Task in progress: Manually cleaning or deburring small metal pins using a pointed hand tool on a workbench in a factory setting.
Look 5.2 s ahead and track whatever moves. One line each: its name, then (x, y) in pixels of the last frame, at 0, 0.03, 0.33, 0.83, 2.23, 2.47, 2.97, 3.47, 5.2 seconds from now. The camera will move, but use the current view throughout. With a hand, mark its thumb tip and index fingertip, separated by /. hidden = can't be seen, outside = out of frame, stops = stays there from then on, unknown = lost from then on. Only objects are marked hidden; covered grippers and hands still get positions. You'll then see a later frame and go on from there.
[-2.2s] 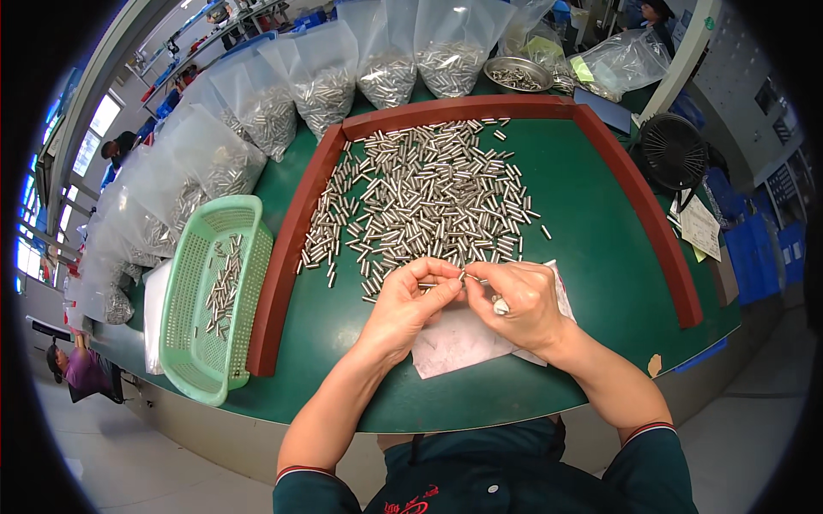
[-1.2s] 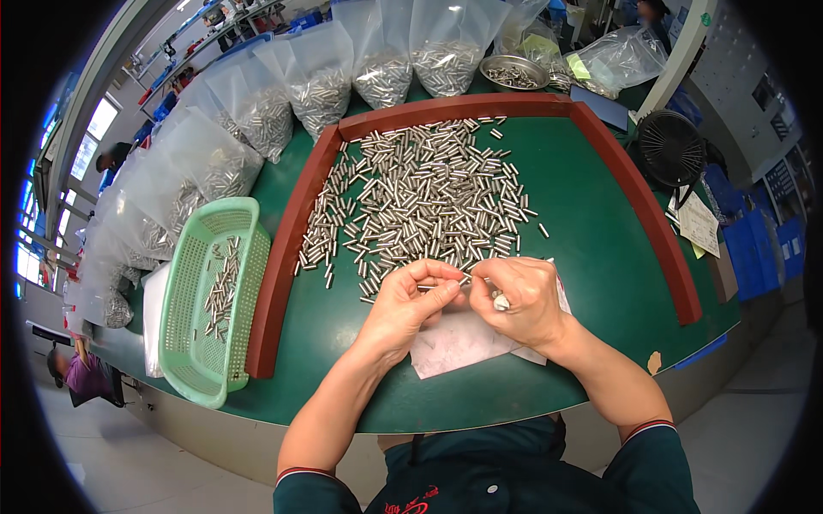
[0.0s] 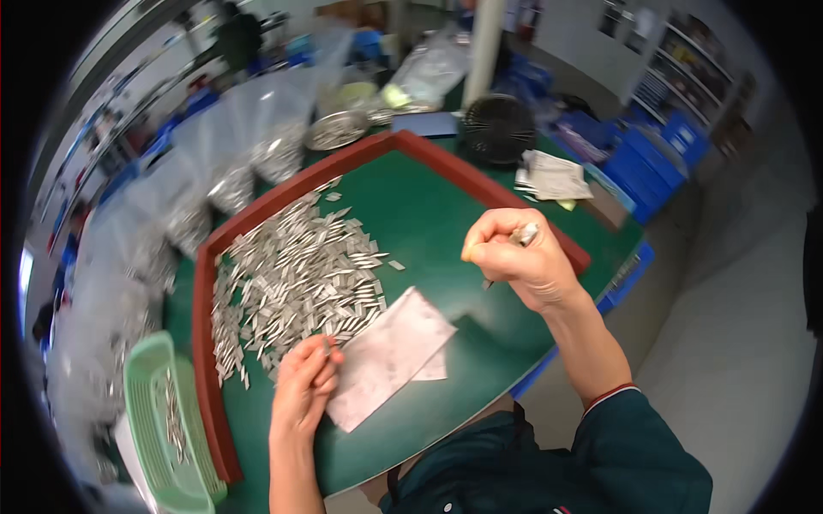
pointed metal hand tool with taped handle: (512, 256) (543, 255) (688, 337) (701, 394) (391, 306) stops
left hand: (331, 342)/(342, 335) (319, 346)/(330, 339) (299, 345)/(305, 344) (297, 338)/(302, 349) (323, 337)/(343, 334) (333, 344)/(341, 336) (311, 337)/(335, 330) (276, 333)/(294, 357) (330, 344)/(329, 349)
right hand: (471, 253)/(470, 258) (510, 250)/(507, 254) (693, 313)/(688, 316) (712, 370)/(710, 367) (365, 273)/(376, 306) (368, 281)/(382, 312) (371, 284)/(386, 314) (372, 281)/(386, 312) (372, 278)/(386, 308)

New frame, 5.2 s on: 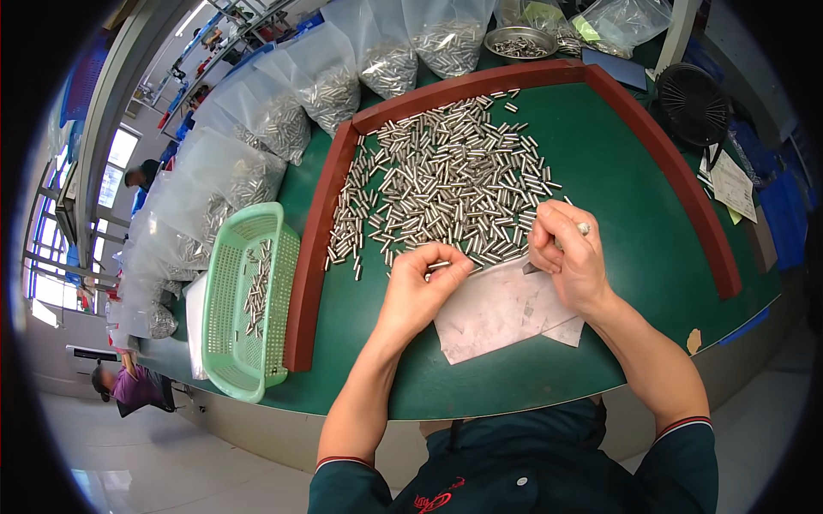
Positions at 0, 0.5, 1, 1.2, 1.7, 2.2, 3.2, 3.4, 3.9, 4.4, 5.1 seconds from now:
pointed metal hand tool with taped handle: (554, 249) (552, 250) (552, 249) (552, 249) hidden hidden (527, 276) stops
small metal pin: hidden hidden hidden hidden (462, 246) (462, 249) (491, 292) (492, 292) (493, 293) hidden hidden
left hand: (463, 263)/(459, 268) (465, 261)/(458, 266) (470, 272)/(458, 270) (477, 272)/(467, 268) (451, 251)/(453, 246) (455, 250)/(465, 242) (485, 299)/(476, 298) (485, 298)/(476, 297) (487, 297)/(478, 298) (456, 265)/(454, 273) (420, 239)/(428, 260)

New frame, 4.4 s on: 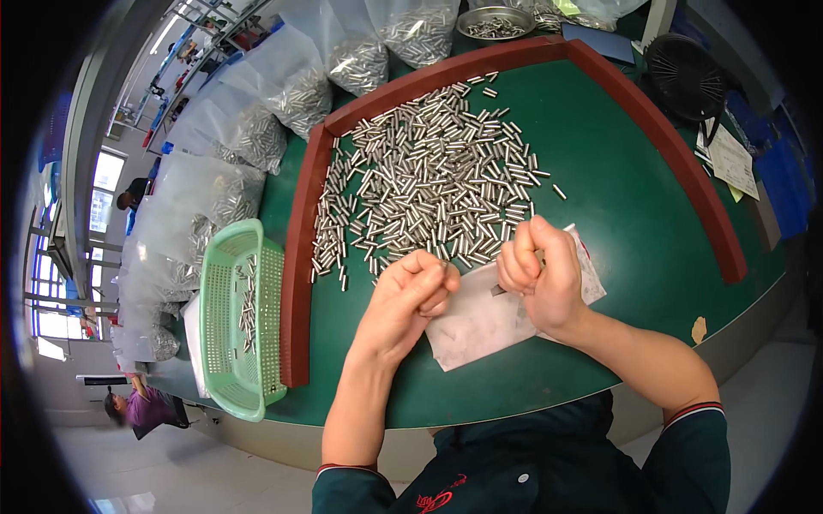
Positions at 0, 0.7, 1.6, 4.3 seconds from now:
left hand: (442, 270)/(441, 278) (403, 245)/(414, 265) (431, 265)/(429, 260) (408, 244)/(431, 258)
right hand: (531, 221)/(535, 273) (534, 208)/(538, 261) (531, 205)/(536, 256) unknown

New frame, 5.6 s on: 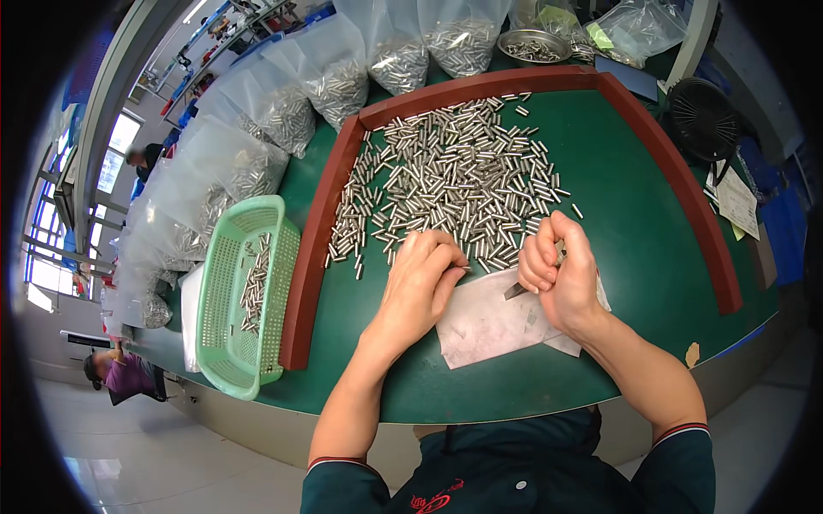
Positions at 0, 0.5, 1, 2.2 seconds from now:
small metal pin: hidden (463, 254) (495, 294) (503, 300)
left hand: (454, 269)/(454, 262) (457, 256)/(467, 249) (488, 298)/(488, 291) (493, 308)/(491, 303)
right hand: (552, 215)/(554, 258) (551, 215)/(552, 255) (566, 210)/(557, 264) (566, 221)/(563, 281)

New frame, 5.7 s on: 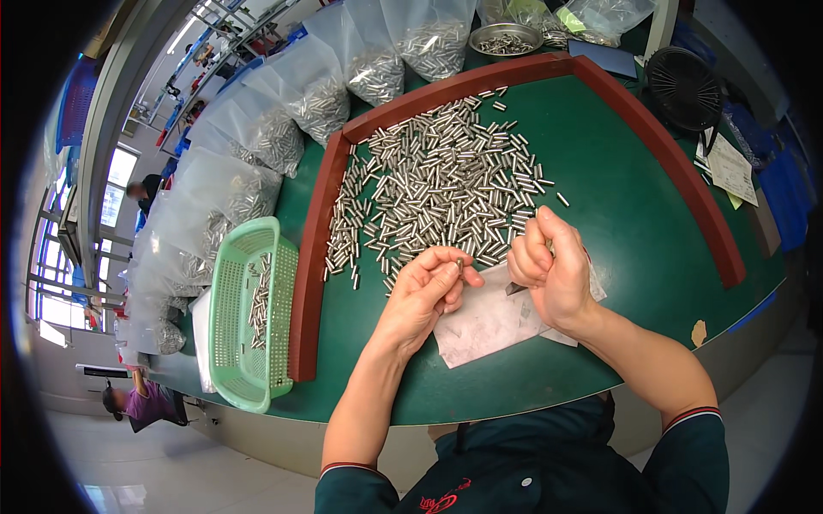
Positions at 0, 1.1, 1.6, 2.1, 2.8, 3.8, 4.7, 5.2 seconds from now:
pointed metal hand tool with taped handle: (529, 274) (525, 292) (524, 293) (524, 289) (524, 292) hidden (522, 286) (523, 288)
small metal pin: (459, 265) (494, 309) (493, 309) (488, 300) hidden hidden hidden hidden
left hand: (453, 263)/(465, 261) (489, 317)/(476, 312) (489, 316)/(476, 313) (480, 305)/(469, 303) (448, 254)/(436, 255) (448, 259)/(446, 250) (431, 247)/(453, 242) (407, 237)/(433, 256)
right hand: (543, 207)/(548, 263) (540, 224)/(547, 281) (542, 229)/(545, 288) (535, 233)/(541, 289) (535, 227)/(544, 282) unknown

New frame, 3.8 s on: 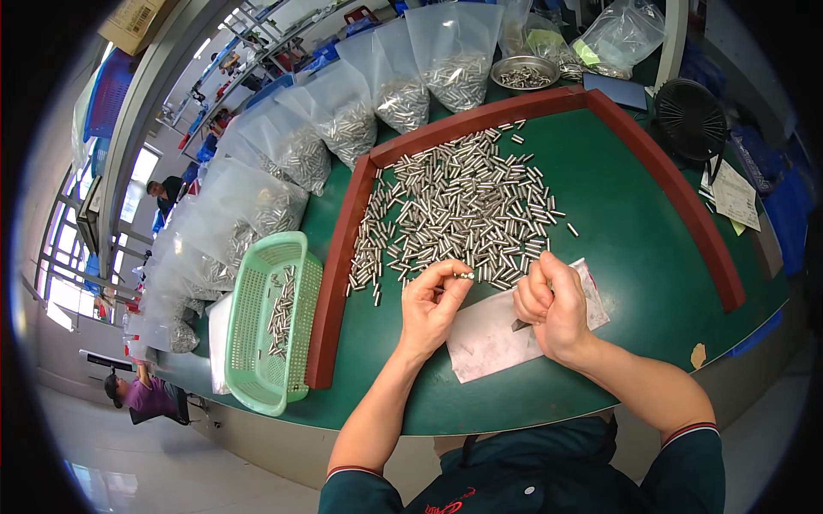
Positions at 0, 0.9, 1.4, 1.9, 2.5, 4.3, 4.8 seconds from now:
small metal pin: hidden hidden hidden hidden (459, 264) (501, 317) (502, 318)
left hand: (464, 281)/(463, 273) (450, 270)/(470, 266) (428, 259)/(451, 278) (472, 278)/(467, 274) (452, 270)/(454, 268) (494, 322)/(484, 320) (494, 324)/(485, 323)

